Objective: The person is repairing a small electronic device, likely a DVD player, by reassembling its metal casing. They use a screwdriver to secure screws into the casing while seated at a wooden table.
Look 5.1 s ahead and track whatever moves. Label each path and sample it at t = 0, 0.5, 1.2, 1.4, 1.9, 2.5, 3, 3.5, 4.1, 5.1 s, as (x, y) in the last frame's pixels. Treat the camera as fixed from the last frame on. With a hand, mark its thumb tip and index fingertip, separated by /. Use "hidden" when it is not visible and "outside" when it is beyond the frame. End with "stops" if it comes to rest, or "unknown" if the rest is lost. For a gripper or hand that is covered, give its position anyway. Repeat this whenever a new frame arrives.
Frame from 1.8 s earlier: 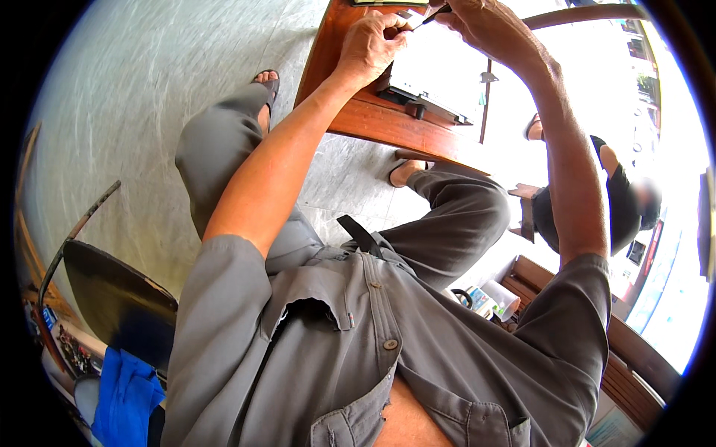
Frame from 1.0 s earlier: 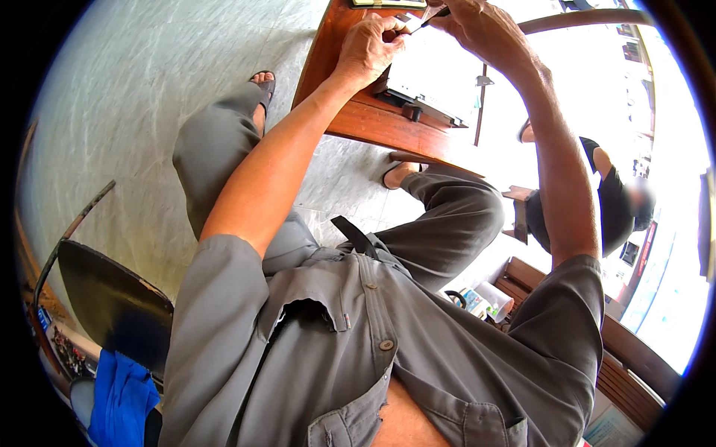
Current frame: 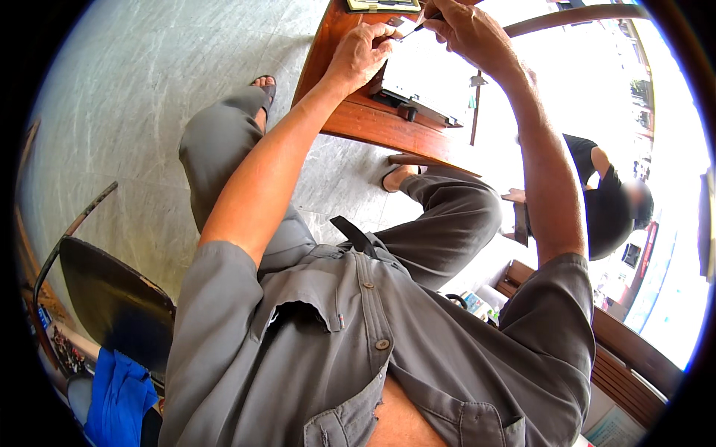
left hand: (393, 44)/(398, 38) (392, 43)/(398, 36) (391, 44)/(396, 36) (393, 43)/(398, 36) (394, 43)/(396, 30) (394, 43)/(397, 30) (392, 42)/(394, 30) (400, 44)/(401, 31) (404, 45)/(404, 36) (438, 37)/(434, 21)
right hand: (428, 23)/(443, 14) (425, 20)/(439, 9) (426, 21)/(446, 15) (424, 21)/(441, 13) (429, 21)/(443, 11) (429, 22)/(440, 11) (435, 27)/(431, 17) (425, 21)/(445, 32) (433, 20)/(443, 24) (435, 17)/(447, 27)

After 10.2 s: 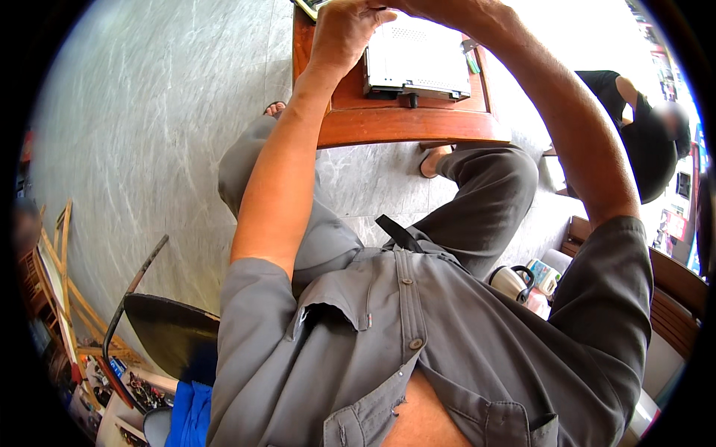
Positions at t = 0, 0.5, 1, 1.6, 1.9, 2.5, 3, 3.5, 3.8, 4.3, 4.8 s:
left hand: (391, 18)/(393, 12) (394, 14)/(394, 9) (385, 15)/(389, 9) (385, 16)/(384, 9) (388, 16)/(390, 7) (384, 17)/(386, 12) (387, 18)/(389, 15) (385, 21)/(392, 15) (386, 15)/(386, 13) (358, 28)/(349, 36) (361, 39)/(350, 38)
right hand: outside outside outside outside outside outside outside (381, 1)/outside outside (376, 4)/(386, 0) (374, 12)/(379, 0)

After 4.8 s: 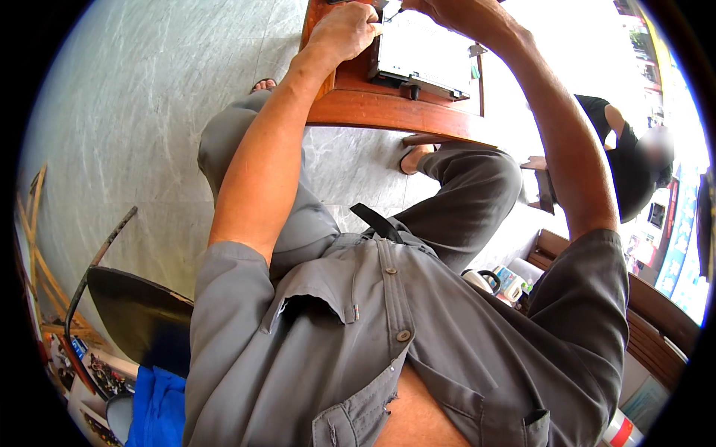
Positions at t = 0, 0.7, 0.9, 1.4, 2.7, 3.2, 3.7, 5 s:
left hand: (378, 26)/(367, 23) (388, 30)/(376, 22) (386, 30)/(374, 22) (387, 31)/(375, 23) (387, 32)/(375, 27) (388, 32)/(376, 27) (386, 30)/(377, 28) (388, 33)/(380, 34)

